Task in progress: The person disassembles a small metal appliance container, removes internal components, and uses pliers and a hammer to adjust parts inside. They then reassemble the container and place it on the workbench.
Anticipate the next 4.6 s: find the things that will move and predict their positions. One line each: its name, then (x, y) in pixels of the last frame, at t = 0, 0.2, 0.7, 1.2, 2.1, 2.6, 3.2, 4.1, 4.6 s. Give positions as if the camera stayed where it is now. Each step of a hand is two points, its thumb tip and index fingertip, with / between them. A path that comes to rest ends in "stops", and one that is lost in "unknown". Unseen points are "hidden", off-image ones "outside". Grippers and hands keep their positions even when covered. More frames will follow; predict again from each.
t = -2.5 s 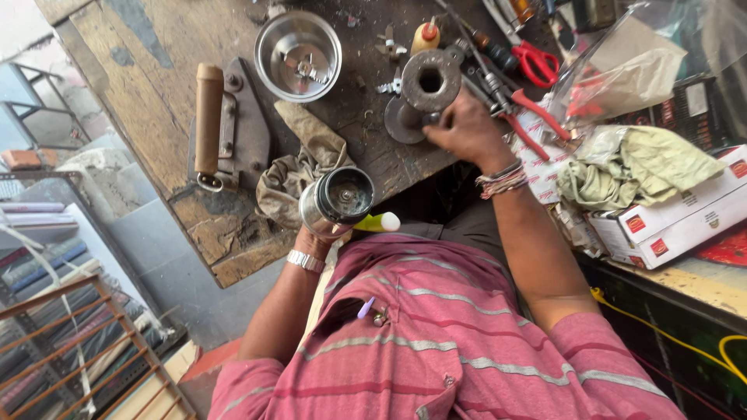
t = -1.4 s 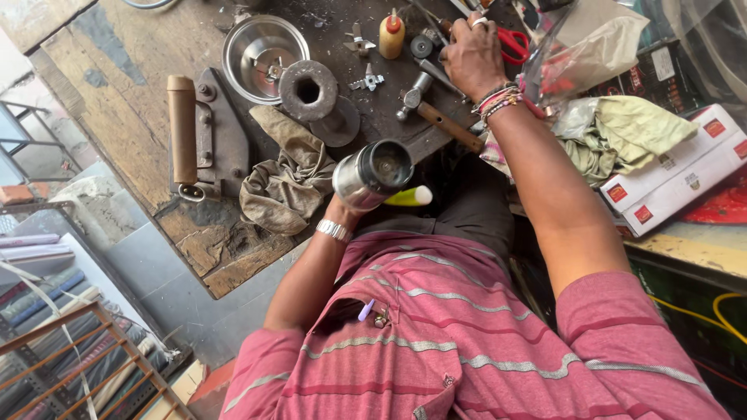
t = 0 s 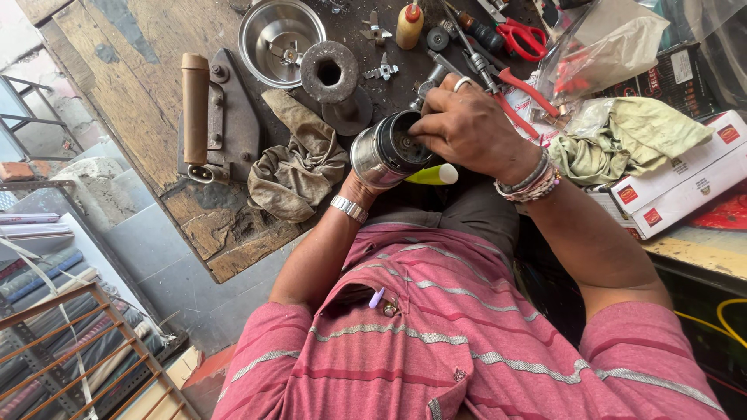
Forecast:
small steel mixer jar with black base and lime-green handle: (388, 150) (387, 151) (391, 151) (390, 160) (387, 151) (390, 156) (389, 175) (390, 181) (392, 168)
small round black coupler: (438, 40) (438, 40) (438, 40) (438, 40) (428, 91) (420, 147) (479, 97) (455, 105) (440, 111)
left hand: (419, 161)/(418, 131) (405, 142)/(412, 124) (416, 156)/(419, 130) (414, 167)/(414, 145) (411, 162)/(409, 139) (403, 138)/(414, 127) (394, 166)/(403, 154) (404, 182)/(409, 162) (403, 163)/(410, 146)
right hand: (421, 143)/(416, 136) (418, 144)/(413, 138) (422, 139)/(416, 135) (438, 80)/(442, 71) (436, 104)/(438, 89) (424, 160)/(421, 145) (480, 105)/(473, 79) (461, 95)/(463, 40) (447, 118)/(439, 93)

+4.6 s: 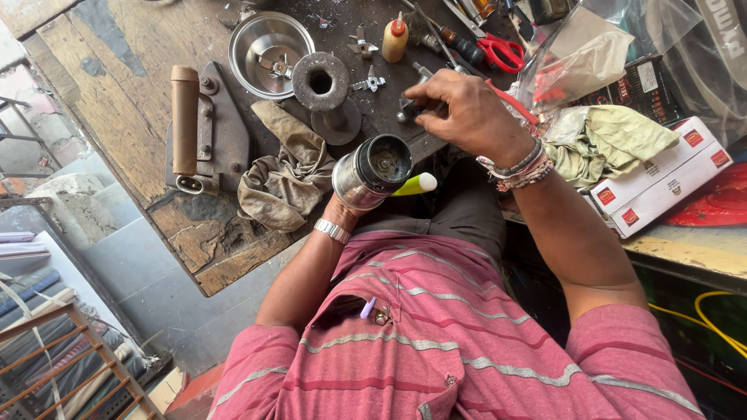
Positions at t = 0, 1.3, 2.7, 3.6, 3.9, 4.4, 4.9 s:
small steel mixer jar with black base and lime-green handle: (371, 171) (389, 176) (392, 168) (402, 172) (410, 176) (403, 185) (399, 182)
small round black coupler: (413, 110) hidden (421, 154) hidden hidden hidden hidden
left hand: (382, 165)/(388, 149) (412, 176)/(419, 155) (403, 156)/(413, 142) (415, 177)/(423, 151) (416, 186)/(420, 155) (396, 186)/(400, 165) (381, 170)/(397, 164)
right hand: (421, 117)/(413, 93) (433, 178)/(421, 169) (423, 169)/(434, 147) (442, 184)/(432, 143) (445, 194)/(460, 130) (446, 213)/(441, 160) (443, 199)/(434, 152)

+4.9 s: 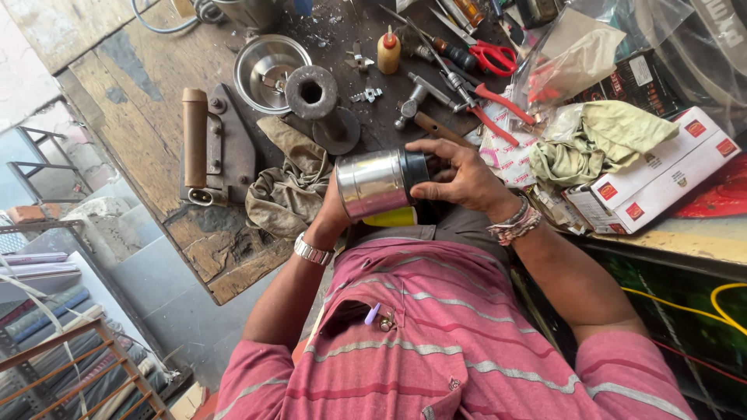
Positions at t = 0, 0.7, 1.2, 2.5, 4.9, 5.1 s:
small steel mixer jar with black base and lime-green handle: (382, 182) (384, 188) (390, 188) (390, 162) (377, 142) (380, 144)
small round black coupler: hidden hidden hidden (406, 153) (422, 91) (422, 91)
left hand: (367, 172)/(382, 166) (386, 198)/(388, 178) (394, 198)/(396, 178) (417, 178)/(413, 139) (404, 151)/(399, 125) (407, 153)/(402, 127)
right hand: (419, 195)/(410, 150) (420, 182)/(423, 163) (426, 173)/(426, 167) (400, 187)/(421, 143) unknown

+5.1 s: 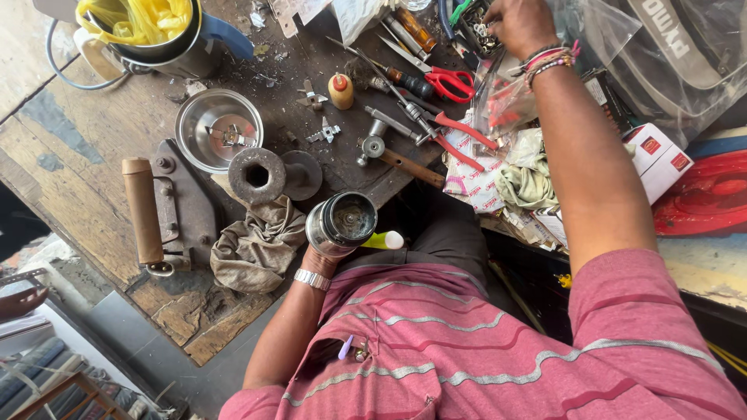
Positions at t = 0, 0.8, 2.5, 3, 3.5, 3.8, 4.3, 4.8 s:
small steel mixer jar with black base and lime-green handle: (341, 224) (336, 223) (355, 235) (351, 235) (352, 233) (353, 233) (362, 239) (367, 248)
small round black coupler: (373, 147) (373, 147) (373, 147) (373, 147) (373, 147) (389, 151) (406, 168) (389, 218)
left hand: (370, 229)/(361, 205) (366, 225)/(359, 204) (387, 242)/(379, 217) (380, 237)/(371, 218) (385, 243)/(374, 216) (384, 237)/(377, 219) (395, 242)/(383, 216) (390, 243)/(390, 215)

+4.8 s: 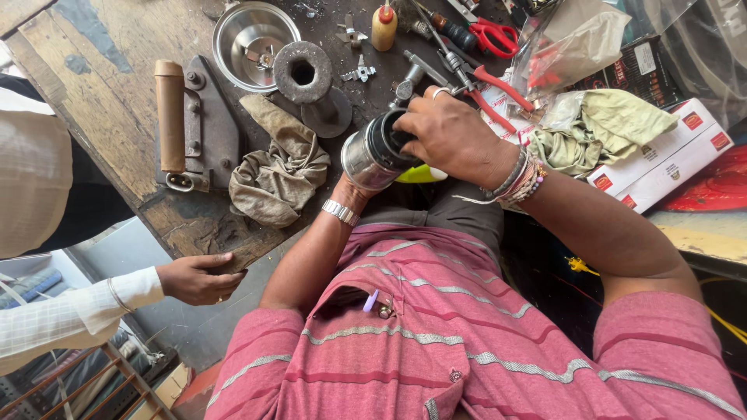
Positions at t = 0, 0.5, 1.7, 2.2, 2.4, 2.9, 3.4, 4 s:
small steel mixer jar with black base and lime-green handle: (378, 152) (383, 153) (401, 171) (397, 158) (416, 146) (404, 146) (422, 157) (454, 127)
small round black coupler: (402, 135) hidden (415, 159) (411, 145) (419, 148) hidden hidden hidden
left hand: (401, 147)/(405, 122) (406, 158)/(407, 136) (407, 175)/(421, 148) (391, 144)/(414, 127) (384, 144)/(404, 129) (380, 170)/(388, 146) (390, 191)/(399, 169) (427, 174)/(436, 147)
right hand: (406, 153)/(398, 130) (421, 145)/(414, 136) (435, 181)/(411, 164) (432, 179)/(425, 113) (431, 184)/(449, 93) (436, 162)/(431, 128) (457, 178)/(445, 150) (466, 141)/(460, 110)

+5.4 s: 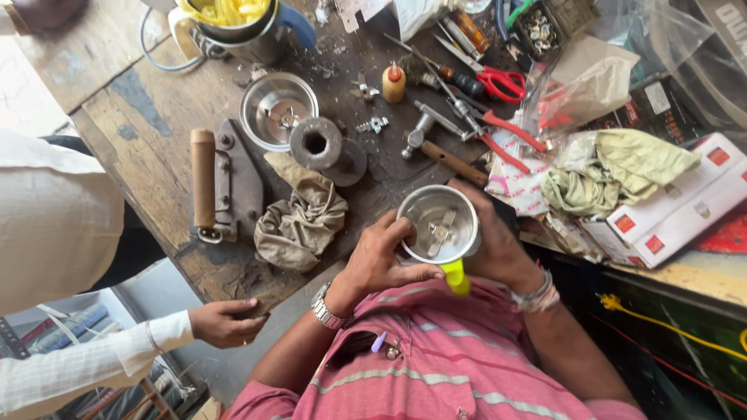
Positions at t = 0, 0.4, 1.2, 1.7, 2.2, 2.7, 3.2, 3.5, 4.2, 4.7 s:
small steel mixer jar with black base and lime-green handle: (438, 225) (485, 166) outside outside outside outside outside outside hidden hidden
yellow plastic bag: (228, 9) (228, 9) (228, 9) (228, 9) outside outside (411, 78) (539, 161) (475, 55) (475, 55)
steel mixer jar with white handle: (230, 23) (230, 23) (230, 23) (230, 23) outside (253, 15) (336, 6) (486, 192) (502, 185) (456, 171)
left hand: (437, 281)/(409, 241) (348, 207)/(341, 181) (279, 96)/(271, 87) outside outside (231, 4)/(227, 17) (381, 115)/(393, 108) (553, 241)/(532, 222) (429, 151)/(433, 139) (378, 194)/(380, 184)
right hand: (443, 258)/(463, 195) (515, 137)/(511, 133) outside outside outside (414, 98)/(410, 74) (497, 224)/(482, 184) (563, 221)/(524, 204) (508, 192)/(507, 168) (442, 180)/(436, 164)

